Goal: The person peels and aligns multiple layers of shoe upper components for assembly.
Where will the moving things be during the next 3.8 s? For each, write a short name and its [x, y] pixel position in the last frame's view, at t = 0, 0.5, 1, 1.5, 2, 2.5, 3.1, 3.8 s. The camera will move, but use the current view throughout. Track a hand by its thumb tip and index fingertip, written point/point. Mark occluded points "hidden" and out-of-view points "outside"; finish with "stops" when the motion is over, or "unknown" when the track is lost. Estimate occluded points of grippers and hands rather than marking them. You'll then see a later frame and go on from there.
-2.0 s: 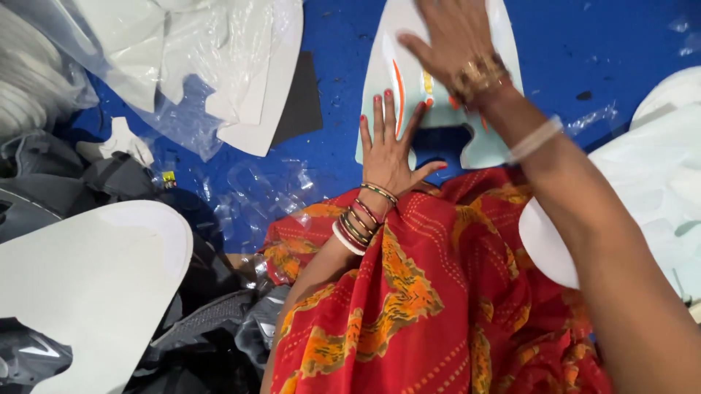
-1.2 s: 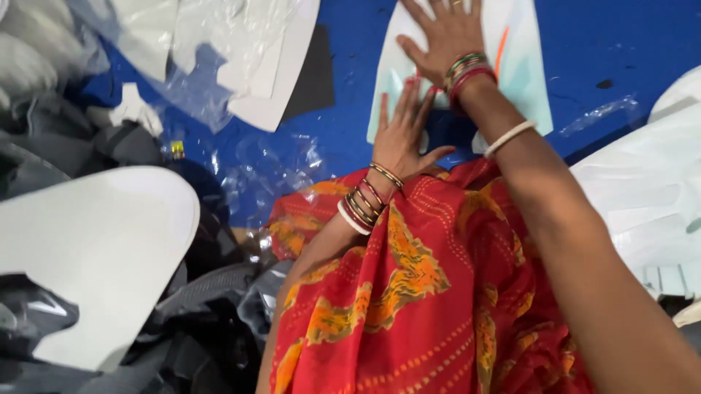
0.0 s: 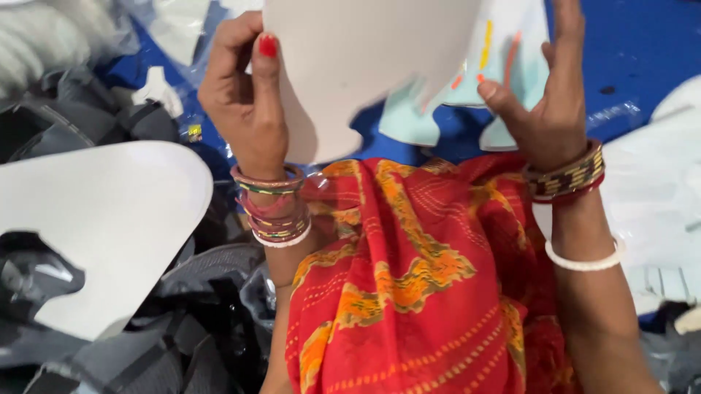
cream shoe lining piece: [356, 55] [493, 44] [519, 45] [453, 60] stops
white and mint shoe upper with orange stripes: [646, 197] [646, 197] [669, 180] [642, 175] [539, 156] [500, 130] [484, 123] [474, 114]
clear plastic backing film: hidden hidden hidden hidden [619, 172] [583, 131] [554, 126] [535, 124]
left hand: [274, 38]/[274, 26] [450, 99]/[417, 25] [451, 99]/[413, 30] [530, 176]/[534, 189] [522, 165]/[538, 140] [487, 160]/[498, 135] [470, 155]/[481, 134] [451, 142]/[460, 117]
right hand: [486, 85]/[547, 8] [529, 74]/[564, 37] [605, 166]/[636, 140] [640, 247]/[649, 231] [611, 206]/[626, 206] [552, 167]/[582, 152] [530, 164]/[551, 151] [558, 127]/[557, 137]

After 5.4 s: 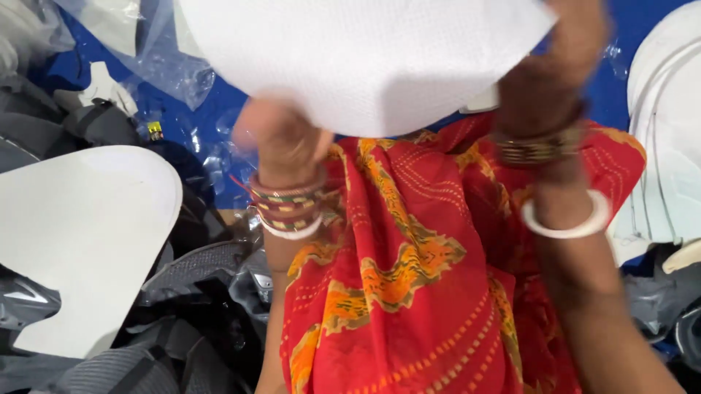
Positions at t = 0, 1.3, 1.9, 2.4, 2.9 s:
white and mint shoe upper with orange stripes: [372, 49] [439, 41] [444, 41] [468, 44] [468, 41]
left hand: [264, 77]/[278, 8] [394, 37]/[373, 7] [401, 37]/[380, 13] [435, 62]/[472, 25] [468, 73]/[483, 29]
right hand: [504, 16]/outside [486, 26]/[491, 23] unknown

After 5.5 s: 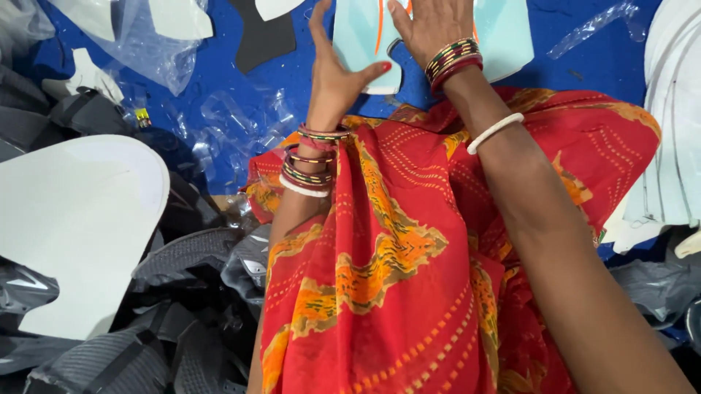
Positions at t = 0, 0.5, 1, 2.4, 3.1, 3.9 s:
cream shoe lining piece: [181, 16] [181, 16] [181, 16] [181, 16] outside [252, 42]
white and mint shoe upper with orange stripes: [433, 22] [437, 23] [439, 20] outside stops
left hand: [385, 65]/[325, 1] [385, 75]/[348, 9] [383, 51]/[365, 11] [387, 39]/outside outside [172, 102]/[150, 31]

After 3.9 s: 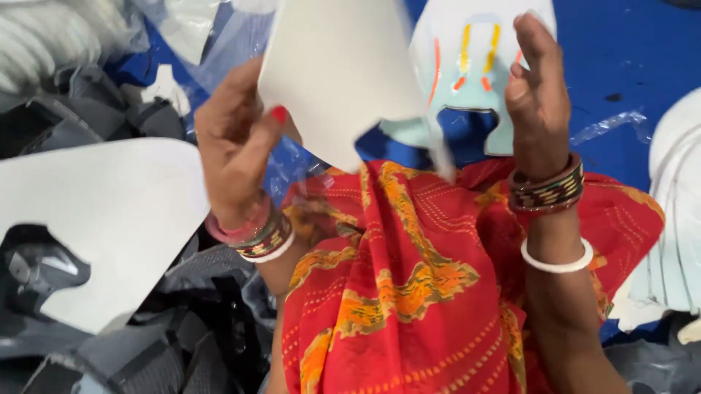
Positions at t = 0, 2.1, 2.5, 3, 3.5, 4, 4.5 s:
cream shoe lining piece: [340, 77] [542, 74] stops
white and mint shoe upper with orange stripes: [685, 197] outside [502, 75] [482, 85] [473, 92] [470, 95] [457, 99]
clear plastic backing film: hidden hidden hidden [506, 104] [495, 104] [491, 106] [485, 105]
left hand: [275, 111]/[278, 54] [523, 119]/[523, 72] [441, 88]/[447, 76] [440, 103]/[445, 83] [451, 115]/[458, 91] [451, 116]/[457, 93] [439, 114]/[446, 89]
right hand: [511, 81]/[520, 36] outside [433, 167]/[445, 133] [469, 104]/[488, 87] [485, 114]/[500, 100] [488, 115]/[497, 109] [502, 111]/[505, 113]

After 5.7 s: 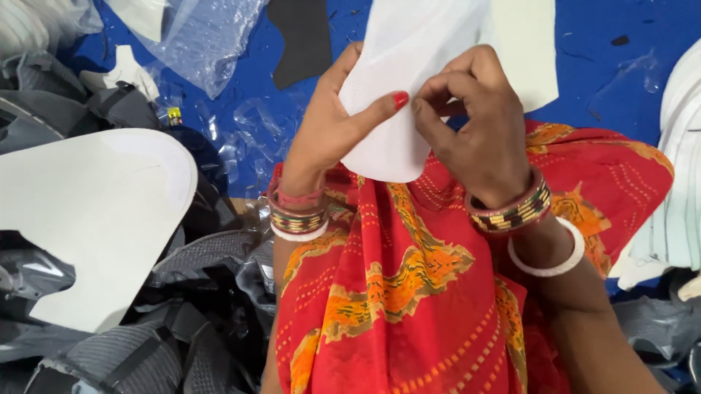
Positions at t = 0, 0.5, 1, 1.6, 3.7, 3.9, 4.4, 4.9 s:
white and mint shoe upper with orange stripes: [405, 71] [408, 61] [380, 85] [195, 85] [532, 37] [481, 48] [473, 49] [471, 54]
clear plastic backing film: [422, 88] [414, 86] [467, 73] [300, 157] hidden hidden hidden hidden
left hand: [399, 103]/[397, 52] [403, 94]/[376, 41] [343, 103]/[325, 38] [150, 102]/[93, 63] [425, 50]/[428, 15] [396, 58]/[396, 11] [419, 49]/[405, 19] [418, 50]/[406, 23]
right hand: [415, 101]/[428, 96] [413, 99]/[425, 98] [520, 42]/[510, 54] [302, 196]/[292, 167] unknown

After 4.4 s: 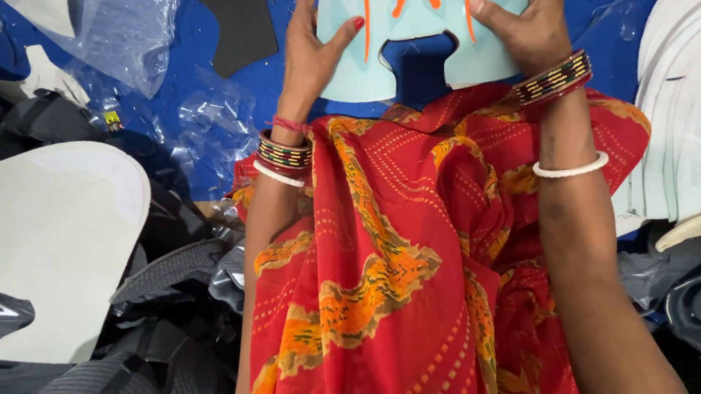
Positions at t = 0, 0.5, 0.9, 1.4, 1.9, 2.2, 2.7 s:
white and mint shoe upper with orange stripes: [418, 15] [417, 21] [420, 22] [422, 19] [424, 17] [440, 19] [441, 20]

